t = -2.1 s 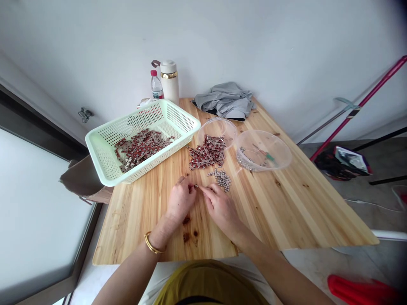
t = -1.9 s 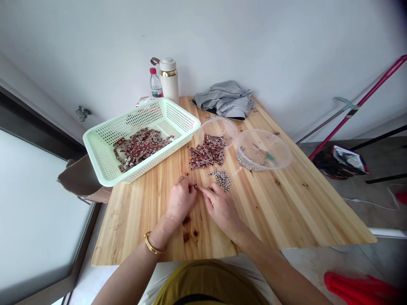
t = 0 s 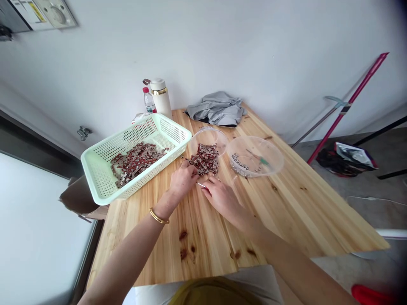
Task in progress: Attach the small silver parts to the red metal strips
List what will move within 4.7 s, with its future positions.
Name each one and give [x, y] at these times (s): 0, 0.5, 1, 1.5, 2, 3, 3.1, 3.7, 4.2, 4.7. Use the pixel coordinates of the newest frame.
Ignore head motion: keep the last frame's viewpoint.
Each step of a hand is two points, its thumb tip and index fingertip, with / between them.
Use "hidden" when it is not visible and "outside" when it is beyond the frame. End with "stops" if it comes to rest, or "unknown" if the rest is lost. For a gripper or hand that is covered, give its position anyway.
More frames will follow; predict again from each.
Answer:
small red-handled tool: [203, 186] [215, 195] [203, 198] [204, 209] [205, 206] [210, 203] [206, 205] [206, 183] [204, 196] [227, 202]
red metal strip: hidden [195, 196] [192, 201] [193, 202] [195, 201] [194, 200] [194, 200] [193, 201] [196, 205] [211, 214]
left hand: [195, 174]/[196, 174] [189, 197]/[191, 200] [190, 202]/[194, 203] [188, 201]/[191, 204] [190, 204]/[193, 205] [188, 202]/[191, 205] [188, 203]/[191, 205] [190, 205]/[192, 206] [189, 206]/[190, 208] [205, 207]/[221, 207]
right hand: [207, 187]/[200, 185] [210, 195]/[207, 196] [202, 198]/[201, 202] [204, 209]/[197, 200] [209, 210]/[200, 203] [211, 204]/[202, 201] [210, 207]/[200, 203] [206, 183]/[204, 182] [200, 197]/[199, 198] [221, 199]/[218, 201]

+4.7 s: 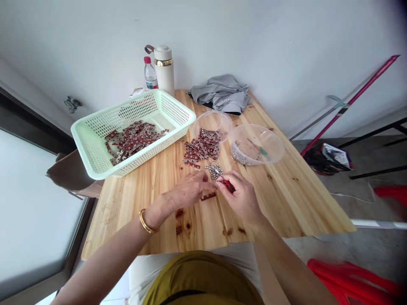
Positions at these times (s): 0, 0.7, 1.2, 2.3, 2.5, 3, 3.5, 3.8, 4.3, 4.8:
small red-handled tool: [226, 184] [225, 195] [209, 192] [228, 178] [223, 178] [199, 188] [196, 190] [205, 194] [198, 195] [197, 193]
red metal strip: [208, 196] [203, 200] [195, 192] [194, 188] [194, 188] [190, 187] [189, 188] [195, 186] stops
left hand: [202, 188]/[218, 190] [200, 193]/[205, 196] [196, 194]/[195, 194] [190, 192]/[194, 192] [190, 190]/[194, 190] [186, 191]/[193, 187] [185, 189]/[191, 186] [185, 190]/[191, 189] stops
right hand: [221, 181]/[218, 183] [219, 193]/[217, 195] [205, 191]/[203, 193] [222, 178]/[219, 177] [220, 176]/[218, 178] [197, 187]/[196, 190] [197, 190]/[192, 191] [206, 195]/[198, 185] [203, 198]/[193, 190] [202, 194]/[192, 191]

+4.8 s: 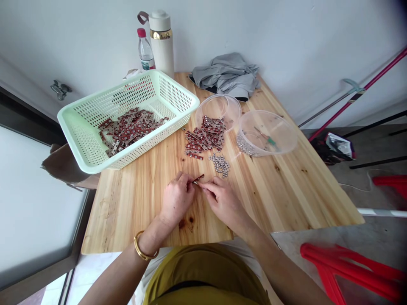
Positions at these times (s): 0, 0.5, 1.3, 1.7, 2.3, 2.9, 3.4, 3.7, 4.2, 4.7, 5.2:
small red-handled tool: [200, 186] [204, 184] [206, 184] [206, 185] [202, 189] [221, 189] [251, 180] [237, 178] [232, 172] [227, 169] [209, 175]
red metal strip: [198, 178] [198, 179] [199, 179] [198, 178] [199, 179] [189, 169] hidden hidden hidden hidden hidden
red metal strip: [195, 156] [195, 156] [195, 156] [195, 156] [195, 156] [195, 156] [197, 155] [195, 158] [194, 177] stops
left hand: [188, 184]/[192, 184] [188, 184]/[196, 180] [188, 183]/[195, 180] [189, 183]/[195, 180] [189, 183]/[195, 180] [179, 170]/[184, 167] [194, 155]/[198, 153] [194, 158]/[195, 159] [193, 178]/[198, 178] [196, 177]/[199, 176] [196, 176]/[200, 174]
right hand: [205, 188]/[195, 185] [210, 189]/[200, 180] [213, 191]/[200, 181] [212, 190]/[200, 182] [206, 191]/[194, 183] [227, 193]/[216, 185] [245, 176]/[238, 173] [232, 176]/[230, 178] [229, 171]/[226, 172] [227, 169]/[224, 172] [206, 174]/[205, 177]

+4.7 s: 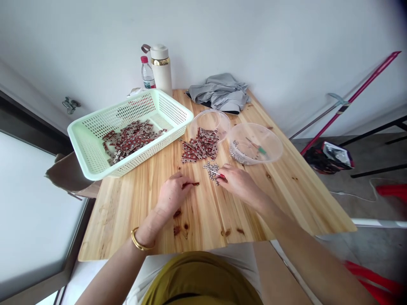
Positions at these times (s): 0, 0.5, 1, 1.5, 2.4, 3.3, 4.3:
small red-handled tool: [221, 177] [204, 183] [199, 189] [230, 178] [199, 184] [235, 173] [191, 187]
right hand: [221, 177]/[218, 180] [201, 181]/[200, 185] [203, 190]/[196, 185] [226, 177]/[224, 179] [198, 182]/[195, 185] [226, 173]/[223, 174] [193, 186]/[190, 188]

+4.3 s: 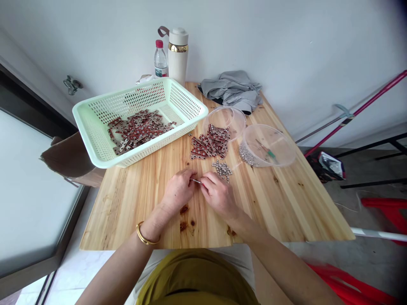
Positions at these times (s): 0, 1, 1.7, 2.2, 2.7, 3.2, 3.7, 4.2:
small red-handled tool: [200, 183] [203, 186] [209, 182] [209, 183] [210, 183] stops
red metal strip: [193, 180] [201, 178] stops
right hand: [203, 183]/[198, 185] [208, 190]/[200, 186] [215, 187]/[207, 180] [213, 186]/[205, 181] [214, 187]/[205, 181] stops

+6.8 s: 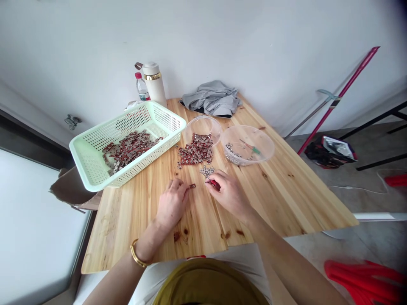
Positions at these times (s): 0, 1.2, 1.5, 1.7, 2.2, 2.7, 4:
small red-handled tool: [213, 184] [193, 186] [193, 193] [227, 178] [223, 175] [193, 187] [191, 188]
left hand: [187, 190]/[190, 190] [185, 188]/[187, 187] [183, 188]/[186, 188] [184, 189]/[186, 188] [183, 188]/[186, 188] [182, 188]/[187, 187] [178, 188]/[184, 187]
right hand: [209, 182]/[208, 186] [200, 187]/[200, 191] [202, 195]/[195, 192] [219, 177]/[217, 180] [217, 176]/[217, 178] [192, 186]/[193, 190] [188, 187]/[188, 190]

